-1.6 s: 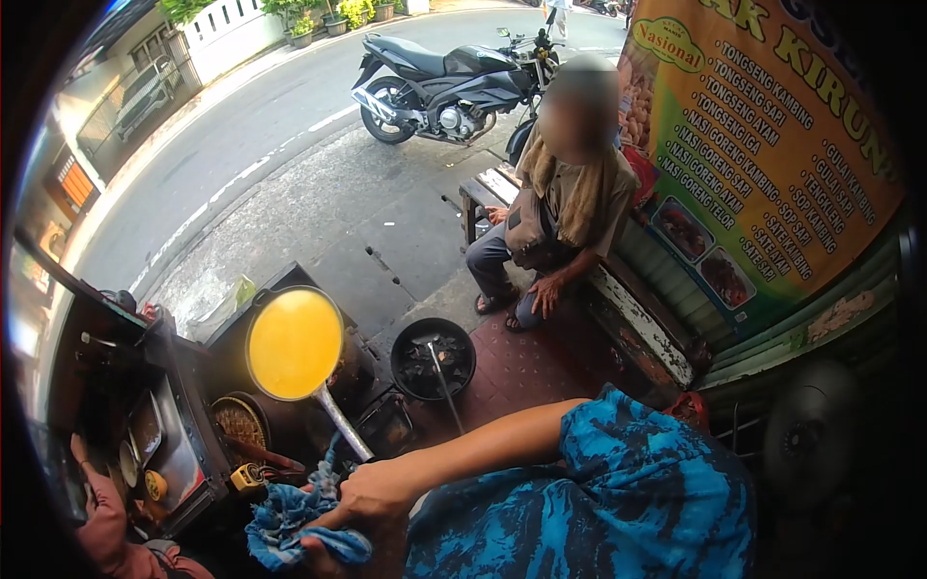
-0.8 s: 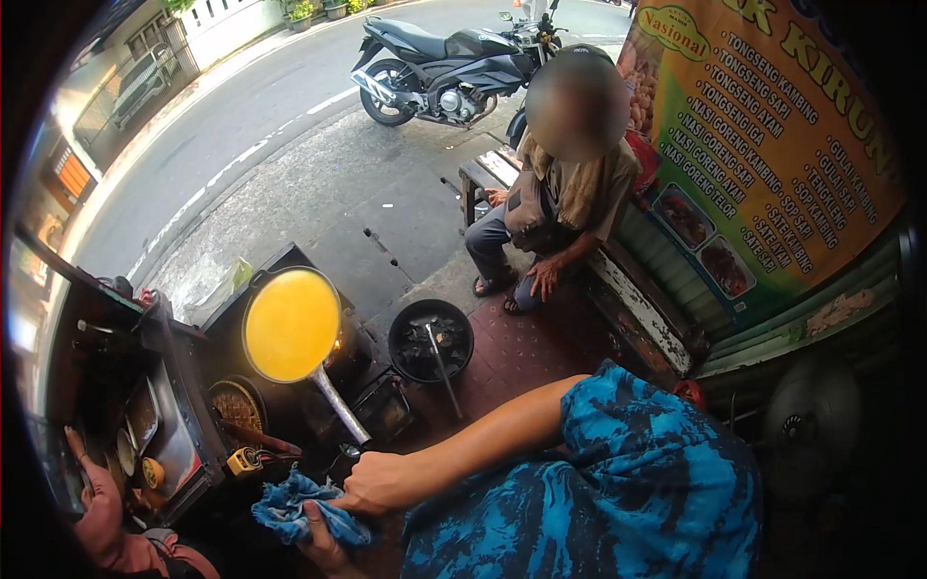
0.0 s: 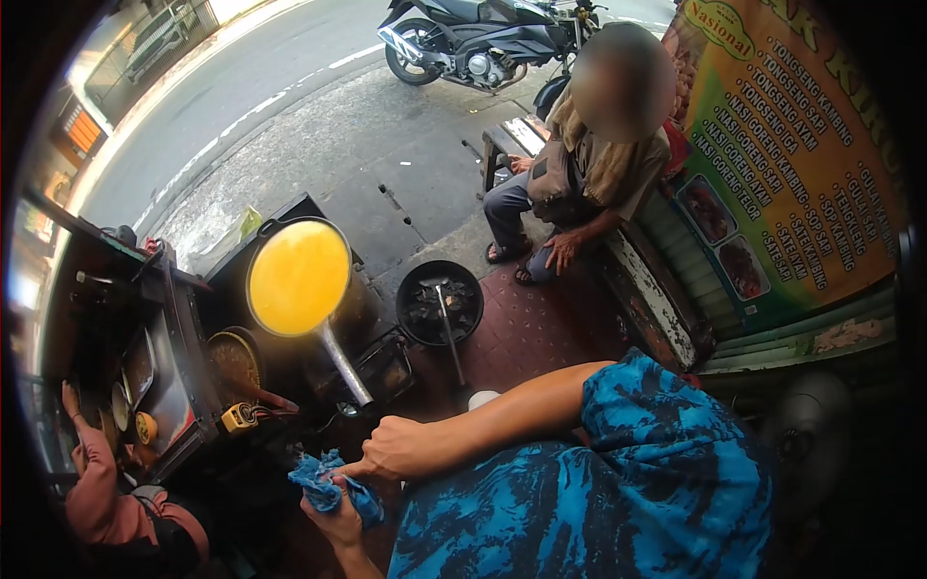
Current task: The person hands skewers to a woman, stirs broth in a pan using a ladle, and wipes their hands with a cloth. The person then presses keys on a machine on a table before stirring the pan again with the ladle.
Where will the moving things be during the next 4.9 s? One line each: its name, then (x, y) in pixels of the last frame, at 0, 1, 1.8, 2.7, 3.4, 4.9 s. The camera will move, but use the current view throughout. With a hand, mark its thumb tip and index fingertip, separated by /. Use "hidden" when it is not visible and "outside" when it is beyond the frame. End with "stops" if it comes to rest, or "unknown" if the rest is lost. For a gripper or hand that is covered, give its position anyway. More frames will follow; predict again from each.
blue patterned cloth: (330, 485) (312, 489) (313, 487) (343, 491) (307, 487) (297, 455)
left hand: (336, 478)/(325, 471) (317, 476)/(313, 475) (320, 483)/(302, 463) (352, 491)/(305, 467) (331, 489)/(316, 464) (273, 491)/(308, 430)
right hand: (377, 471)/(332, 470) (373, 482)/(319, 469) (379, 490)/(307, 478) unknown

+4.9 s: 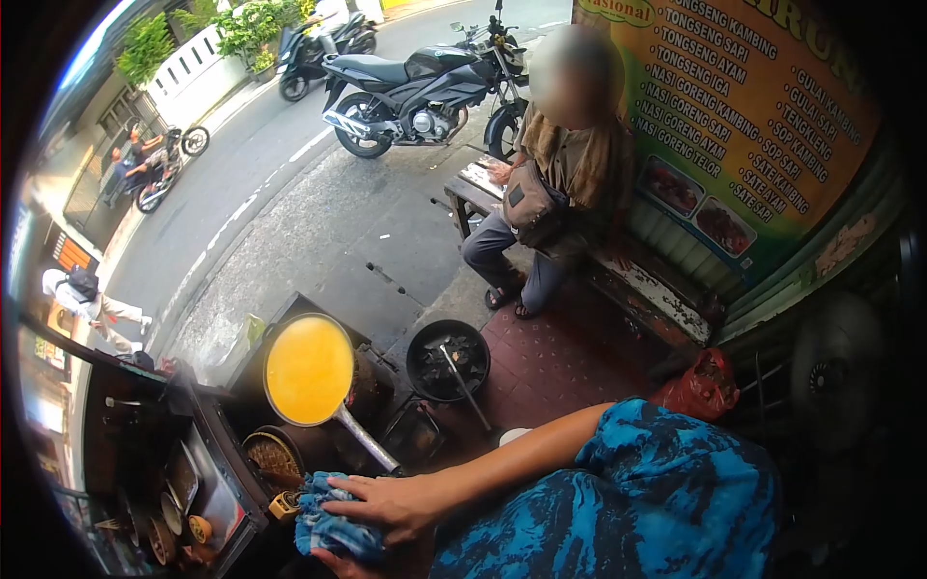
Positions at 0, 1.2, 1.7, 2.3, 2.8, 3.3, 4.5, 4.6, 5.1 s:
blue patterned cloth: (333, 521) (384, 551) (382, 527) (462, 428) (459, 440) (411, 433) stops
left hand: (314, 552)/(335, 498) (363, 560)/(352, 509) (381, 525)/(365, 501) (423, 538)/(416, 533) (449, 577)/(448, 575) (437, 564)/(436, 561) (436, 557)/(436, 555) (432, 560)/(432, 558) (382, 545)/(385, 543)
right hand: (389, 537)/(326, 506) (422, 545)/(381, 541) (397, 536)/(363, 516) (466, 433)/(454, 410) (454, 451)/(459, 420) (478, 445)/(480, 441) (488, 429)/(490, 430) (476, 439)/(478, 438) (458, 455)/(461, 452)

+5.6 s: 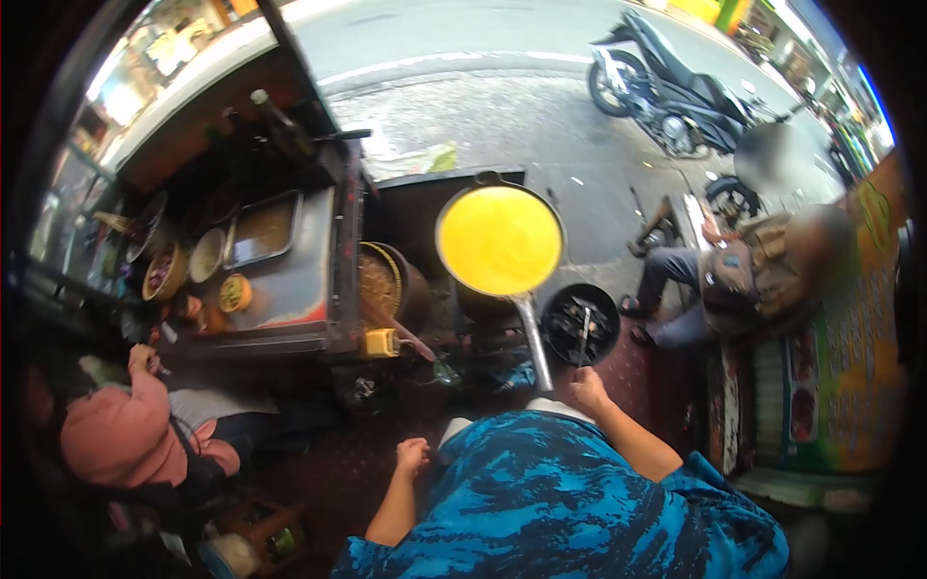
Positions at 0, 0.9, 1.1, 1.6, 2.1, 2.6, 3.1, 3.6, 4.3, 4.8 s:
left hand: (424, 440)/(424, 440) (438, 431)/(433, 427) (439, 423)/(436, 420) (424, 449)/(426, 446) (437, 456)/(438, 452) (434, 462)/(436, 457) (433, 455)/(434, 451) (423, 459)/(426, 455) (459, 429)/(459, 431) (469, 412)/(467, 419)
right hand: (573, 385)/(575, 375) (523, 362)/(526, 366) (523, 364)/(527, 366) (525, 368)/(530, 367) (522, 368)/(526, 368) (515, 370)/(520, 368) (511, 366)/(517, 366) (531, 341)/(523, 353) (575, 370)/(570, 380) (606, 404)/(603, 410)

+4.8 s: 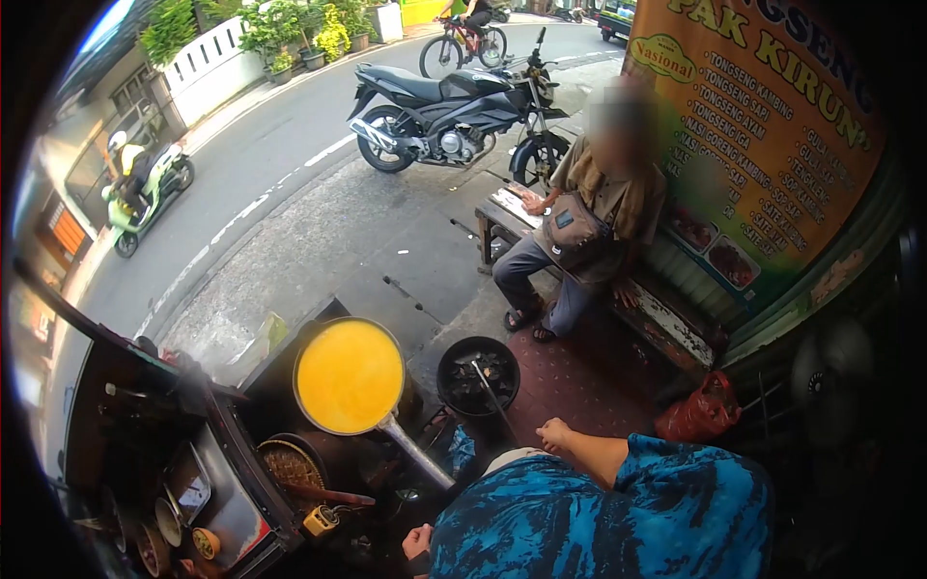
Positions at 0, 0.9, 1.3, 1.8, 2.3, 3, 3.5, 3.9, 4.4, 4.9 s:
ladle with long wooden handle: (326, 495) (326, 495) (328, 496) (296, 483) (305, 450) (342, 352) (352, 352) (365, 368) (388, 407) (362, 422)
left hand: (425, 524)/(430, 529) outside outside outside outside (430, 567)/(433, 566) (449, 576)/(452, 576) stops
right hand: (537, 431)/(541, 436) (348, 463)/(357, 463) (347, 490)/(354, 480) (313, 481)/(315, 480) (361, 424)/(362, 425) (419, 360)/(406, 348) (428, 355)/(416, 348) (433, 375)/(428, 366) (435, 407)/(436, 407) (420, 408)/(418, 409)

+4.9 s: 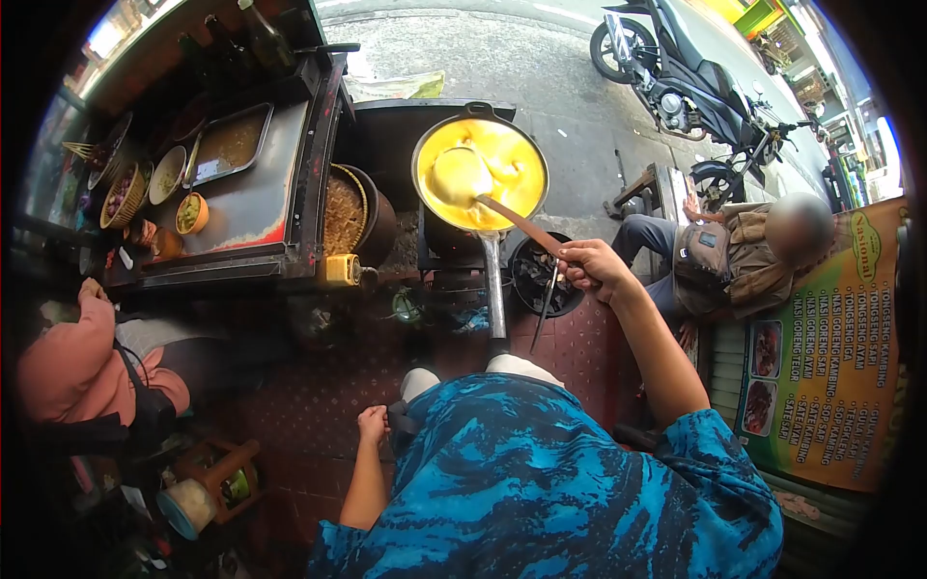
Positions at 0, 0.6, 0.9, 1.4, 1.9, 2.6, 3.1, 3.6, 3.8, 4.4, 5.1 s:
ladle with long wooden handle: (510, 216) (537, 185) (547, 172) (546, 168) (544, 186) (533, 228) (509, 223) (508, 195) (526, 183) (559, 160) (562, 158)
right hand: (564, 252)/(556, 252) (583, 238)/(576, 236) (589, 238)/(584, 228) (585, 232)/(583, 217) (583, 243)/(582, 231) (568, 263)/(563, 267) (565, 256)/(559, 261) (580, 239)/(571, 242) (586, 235)/(579, 235) (601, 231)/(599, 214) (602, 222)/(596, 204)

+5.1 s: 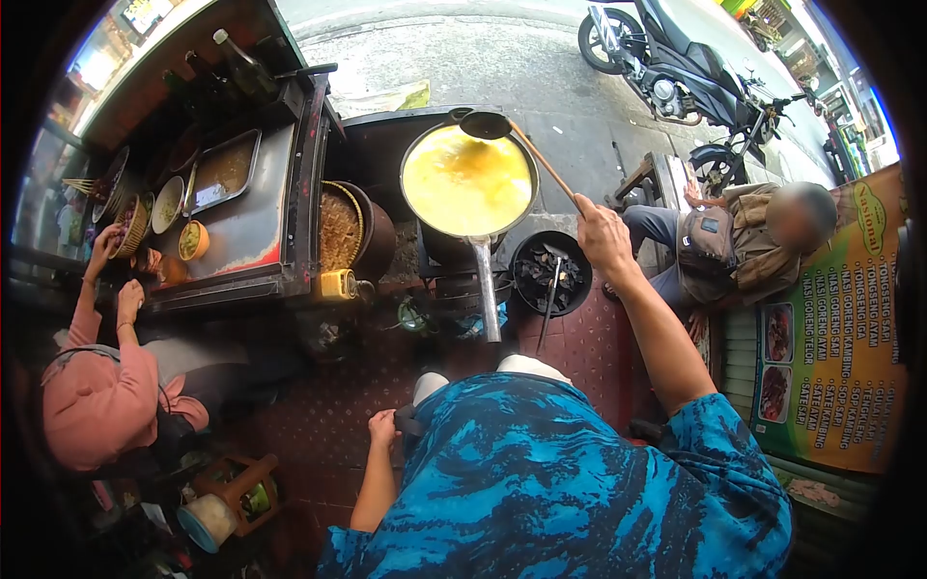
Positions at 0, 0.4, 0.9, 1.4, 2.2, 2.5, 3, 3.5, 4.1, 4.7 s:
ladle with long wooden handle: (536, 156) (546, 167) (541, 175) (522, 181) (501, 195) (499, 202) (505, 210) (531, 207) (545, 230) (558, 249)
left hand: (392, 410)/(396, 409) (392, 409)/(396, 408) (394, 407)/(396, 406) (395, 403)/(397, 405) (321, 314)/(331, 320) (320, 286)/(328, 287) (326, 308)/(335, 311) (370, 399)/(373, 401) (405, 394)/(405, 394) (406, 398)/(407, 399)
right hand: (587, 218)/(580, 199) (588, 232)/(588, 213) (586, 257)/(587, 235) (568, 275)/(571, 251) (537, 297)/(543, 271) (525, 312)/(537, 288) (525, 312)/(538, 291) (558, 302)/(562, 283) (581, 311)/(579, 293) (576, 326)/(575, 310)

